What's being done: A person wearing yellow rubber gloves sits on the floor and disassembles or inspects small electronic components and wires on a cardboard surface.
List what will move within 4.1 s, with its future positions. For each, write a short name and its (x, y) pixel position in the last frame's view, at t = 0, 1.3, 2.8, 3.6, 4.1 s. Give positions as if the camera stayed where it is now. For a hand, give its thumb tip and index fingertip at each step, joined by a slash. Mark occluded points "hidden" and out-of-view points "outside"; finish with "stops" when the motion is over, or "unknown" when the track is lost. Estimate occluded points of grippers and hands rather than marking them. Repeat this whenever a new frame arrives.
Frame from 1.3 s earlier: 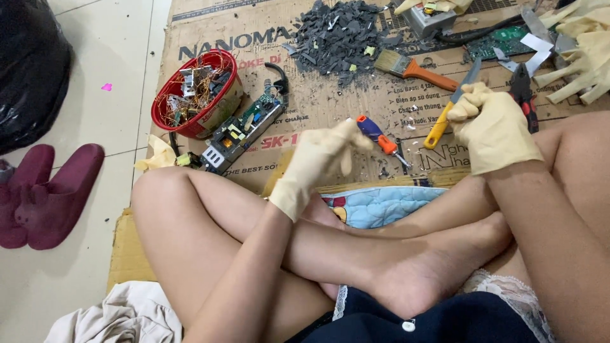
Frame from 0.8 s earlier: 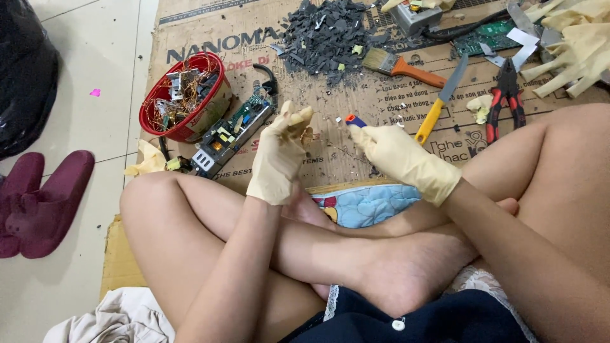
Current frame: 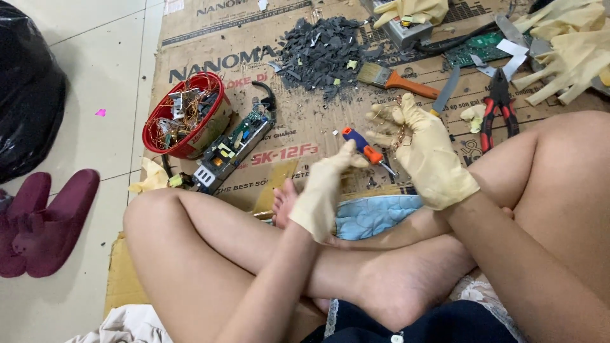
small bundle of copper wire: (401, 138) (378, 162) (372, 166) (377, 170) (387, 156)
left hand: (354, 139)/(368, 165) (374, 162)/(373, 152) (372, 157)/(366, 163) (368, 161)/(364, 161) (367, 141)/(369, 141)
right hand: (407, 91)/(398, 111) (388, 111)/(379, 108) (363, 134)/(374, 139) (344, 157)/(369, 154) (388, 110)/(369, 126)

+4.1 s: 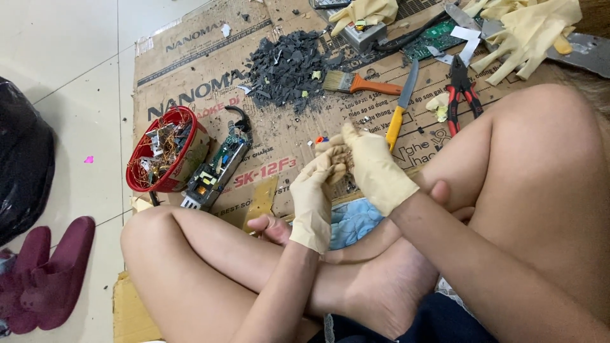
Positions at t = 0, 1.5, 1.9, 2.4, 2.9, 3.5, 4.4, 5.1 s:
small bundle of copper wire: (345, 164) (340, 169) (346, 151) (315, 144) (243, 150) (164, 157) stops
left hand: (328, 151)/(333, 150) (289, 156)/(315, 146) (344, 154)/(346, 158) (329, 158)/(328, 155) (162, 157)/(157, 165) (251, 108)/(215, 88) (303, 62)/(320, 78) (263, 78)/(305, 52)
right hand: (345, 118)/(331, 135) (341, 112)/(345, 154) (352, 111)/(337, 143) (305, 161)/(306, 154) (322, 147)/(327, 144) (309, 162)/(312, 164) (319, 192)/(319, 194) (311, 160)/(331, 182)

